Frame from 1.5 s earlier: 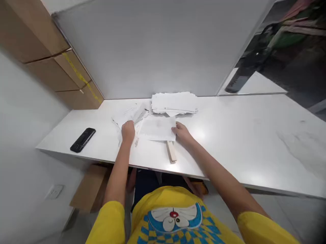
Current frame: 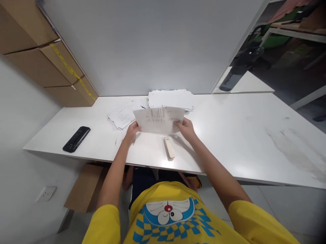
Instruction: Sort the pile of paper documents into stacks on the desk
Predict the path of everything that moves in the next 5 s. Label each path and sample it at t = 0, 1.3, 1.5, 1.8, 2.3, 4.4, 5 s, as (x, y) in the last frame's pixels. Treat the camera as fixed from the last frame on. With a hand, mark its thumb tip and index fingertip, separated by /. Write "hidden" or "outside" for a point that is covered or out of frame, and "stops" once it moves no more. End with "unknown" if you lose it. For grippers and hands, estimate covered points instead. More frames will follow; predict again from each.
printed sheets with sparse text: (159, 120) (192, 174) (189, 174) (188, 176) (190, 171) (175, 100) (175, 100)
printed form sheets with tables: (124, 114) (124, 114) (124, 114) (124, 114) (124, 114) (130, 118) (146, 129)
left hand: (140, 126)/(141, 123) (140, 129)/(144, 126) (140, 129)/(144, 126) (140, 129)/(144, 126) (140, 129)/(145, 126) (119, 131)/(123, 124) (129, 135)/(124, 126)
right hand: (174, 121)/(175, 122) (210, 172)/(206, 161) (208, 173)/(204, 161) (207, 174)/(199, 158) (208, 167)/(203, 156) (179, 107)/(181, 101) (163, 124)/(161, 119)

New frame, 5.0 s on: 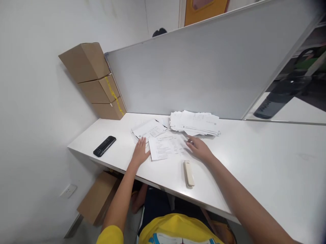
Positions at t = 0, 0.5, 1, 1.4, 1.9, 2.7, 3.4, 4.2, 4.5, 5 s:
printed form sheets with tables: (167, 146) (168, 143) (169, 151) (167, 152) (165, 151) (167, 148) (166, 145) (165, 143) stops
left hand: (150, 148)/(147, 139) (151, 153)/(153, 149) (156, 180)/(159, 173) (156, 179)/(159, 178) (153, 172)/(156, 171) (153, 148)/(139, 137) (151, 150)/(135, 140) (149, 147)/(146, 142) stops
right hand: (186, 143)/(184, 137) (185, 147)/(182, 141) (186, 145)/(180, 144) (188, 144)/(181, 143) (185, 144)/(182, 140) (186, 143)/(185, 134) (182, 144)/(180, 139) (180, 148)/(177, 143) stops

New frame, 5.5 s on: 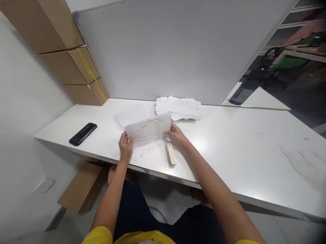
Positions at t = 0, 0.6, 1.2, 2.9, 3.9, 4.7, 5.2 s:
printed form sheets with tables: (149, 129) (168, 137) (195, 182) hidden (185, 108) stops
blank white sheets with black smudge: (150, 150) (150, 150) (150, 150) (152, 138) (126, 153) (163, 176) (163, 171)
left hand: (134, 136)/(130, 129) (130, 134)/(132, 130) (138, 136)/(142, 134) (157, 148)/(153, 138) (125, 171)/(129, 170) (142, 179)/(148, 176) (137, 177)/(145, 174)
right hand: (164, 132)/(163, 125) (185, 148)/(180, 141) (218, 187)/(211, 179) unknown

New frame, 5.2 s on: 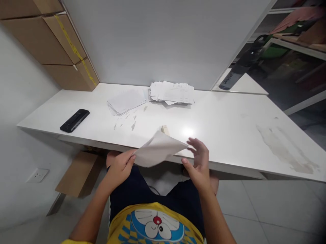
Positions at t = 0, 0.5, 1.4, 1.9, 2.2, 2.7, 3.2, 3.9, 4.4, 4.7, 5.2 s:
blank white sheets with black smudge: (159, 149) (166, 148) (175, 160) (179, 155) (178, 153) (178, 160) (190, 169) (189, 168) (181, 132) (177, 116) (172, 93)
left hand: (136, 154)/(142, 152) (144, 140)/(130, 120) (148, 153)/(149, 149) (164, 148)/(173, 138) (165, 149)/(173, 140) (165, 143)/(172, 135) (164, 142)/(164, 125) (164, 144)/(167, 130) (161, 138)/(159, 127) (162, 139)/(159, 129) (160, 138)/(158, 129)
right hand: (182, 157)/(192, 139) (188, 154)/(183, 153) (194, 151)/(189, 149) (194, 147)/(190, 144) (194, 147)/(190, 146) (199, 156)/(196, 151) (214, 166)/(214, 162) (213, 167)/(213, 162) unknown

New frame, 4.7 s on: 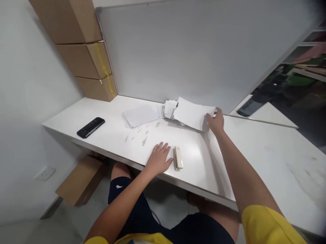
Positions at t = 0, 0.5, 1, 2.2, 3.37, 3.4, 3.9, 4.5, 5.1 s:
blank white sheets with black smudge: (195, 136) (191, 111) stops
printed sheets with dense paragraphs: (141, 115) (141, 115) (141, 115) hidden (140, 116) (140, 116) (145, 118) (184, 180) (176, 183)
left hand: (174, 159)/(172, 148) (173, 158)/(171, 148) (134, 123)/(132, 122) unknown

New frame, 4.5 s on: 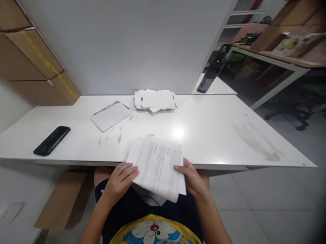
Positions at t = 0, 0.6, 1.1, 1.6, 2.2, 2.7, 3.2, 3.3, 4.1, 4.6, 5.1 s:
printed sheets with dense paragraphs: (158, 166) (154, 172) (150, 189) (156, 175) (176, 170) (168, 150) (168, 172) (174, 161) (174, 156) (174, 157) (172, 161)
left hand: (130, 176)/(141, 172) (115, 168)/(121, 162) (127, 170)/(131, 168) (140, 152)/(140, 151) (145, 156)/(140, 142) (144, 156)/(141, 150) (138, 168)/(141, 173) (130, 169)/(132, 169) unknown
right hand: (174, 166)/(170, 160) (180, 165)/(176, 156) (177, 170)/(171, 160) (175, 168)/(172, 158) (197, 169)/(193, 160) (187, 155)/(184, 149) (187, 167)/(183, 164) (194, 162)/(190, 161) (191, 154)/(190, 157) (192, 153)/(192, 159) (196, 162)/(193, 160)

